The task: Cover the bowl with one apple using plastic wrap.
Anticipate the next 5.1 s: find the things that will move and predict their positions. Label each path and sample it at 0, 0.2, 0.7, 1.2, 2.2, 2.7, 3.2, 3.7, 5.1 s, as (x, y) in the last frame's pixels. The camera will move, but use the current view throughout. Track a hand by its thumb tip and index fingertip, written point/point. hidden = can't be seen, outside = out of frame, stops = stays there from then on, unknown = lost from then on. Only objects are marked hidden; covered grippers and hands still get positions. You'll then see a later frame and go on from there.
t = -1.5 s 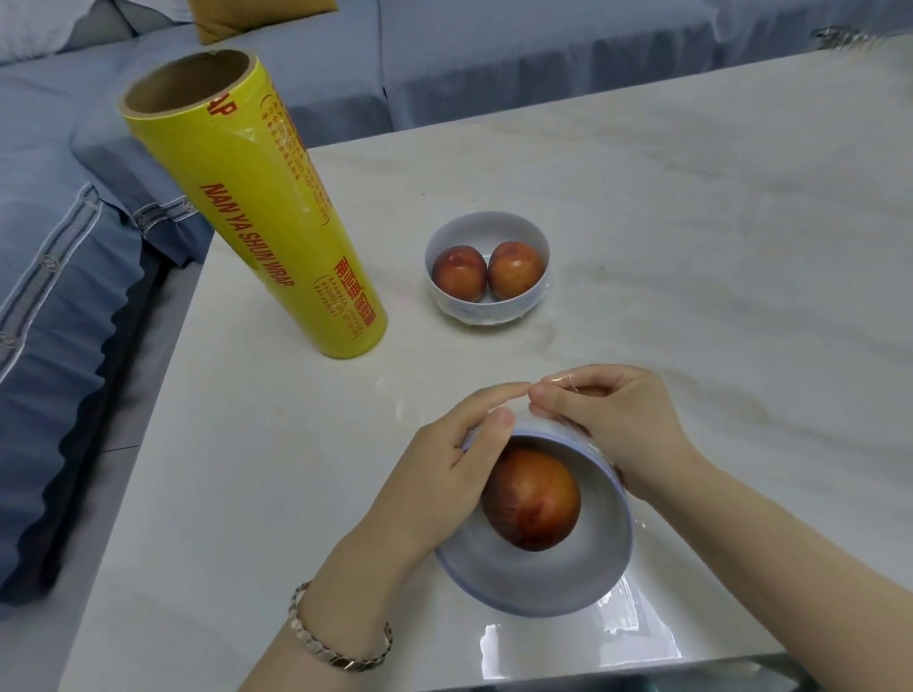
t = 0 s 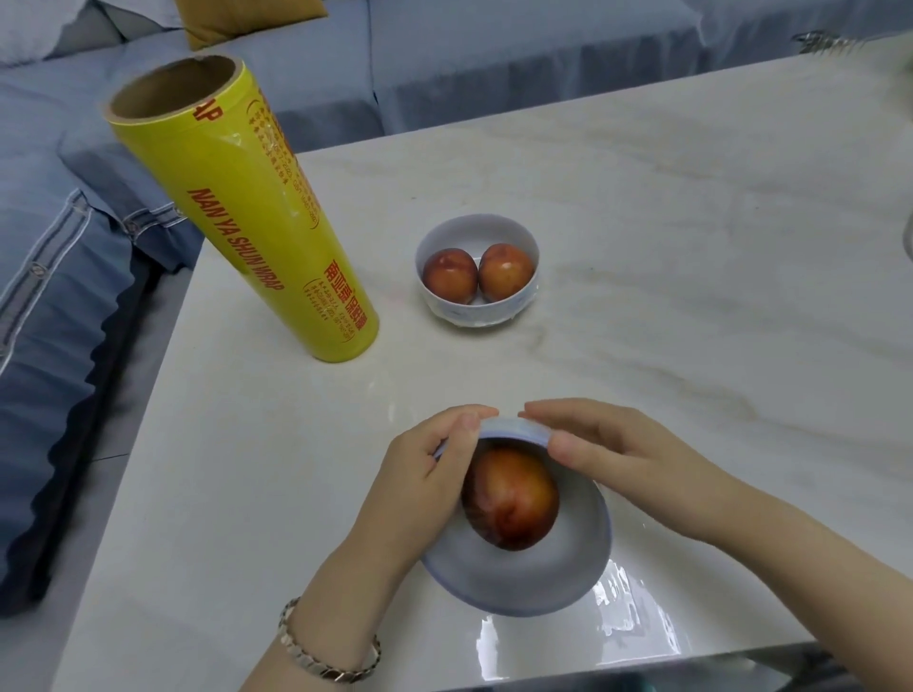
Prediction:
plastic-wrapped bowl with one apple: (515, 517) (505, 511) (533, 502) (525, 510) (532, 515) (530, 538) (538, 536) (543, 484) (542, 498)
left hand: (470, 413)/(507, 418) (451, 393)/(489, 414) (480, 435)/(485, 446) (490, 401)/(526, 416) (499, 411)/(538, 412) (490, 425)/(524, 434) (483, 420)/(513, 410) (469, 402)/(496, 401) (505, 394)/(538, 411)
right hand: (531, 435)/(508, 409) (579, 395)/(531, 430) (578, 421)/(568, 417) (569, 411)/(571, 427) (508, 384)/(516, 408) (555, 375)/(563, 387) (581, 373)/(545, 416) (569, 384)/(552, 389) (551, 393)/(543, 390)

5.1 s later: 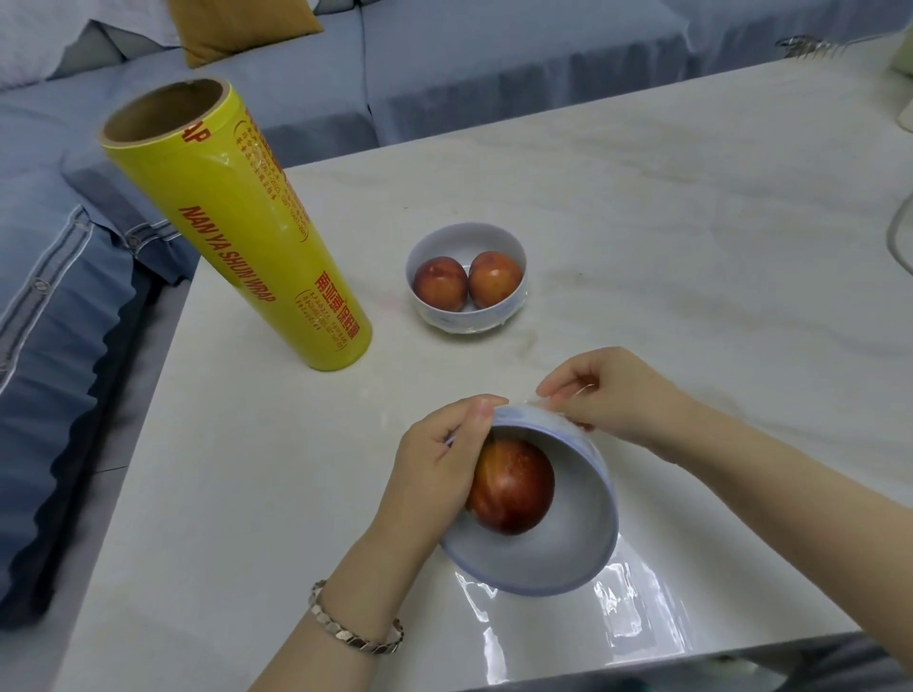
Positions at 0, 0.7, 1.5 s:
plastic-wrapped bowl with one apple: (526, 499) (527, 495) (586, 355)
left hand: (488, 398)/(522, 414) (481, 390)/(514, 404) (444, 412)/(466, 407)
right hand: (537, 397)/(529, 394) (538, 415)/(525, 410) (655, 362)/(633, 405)

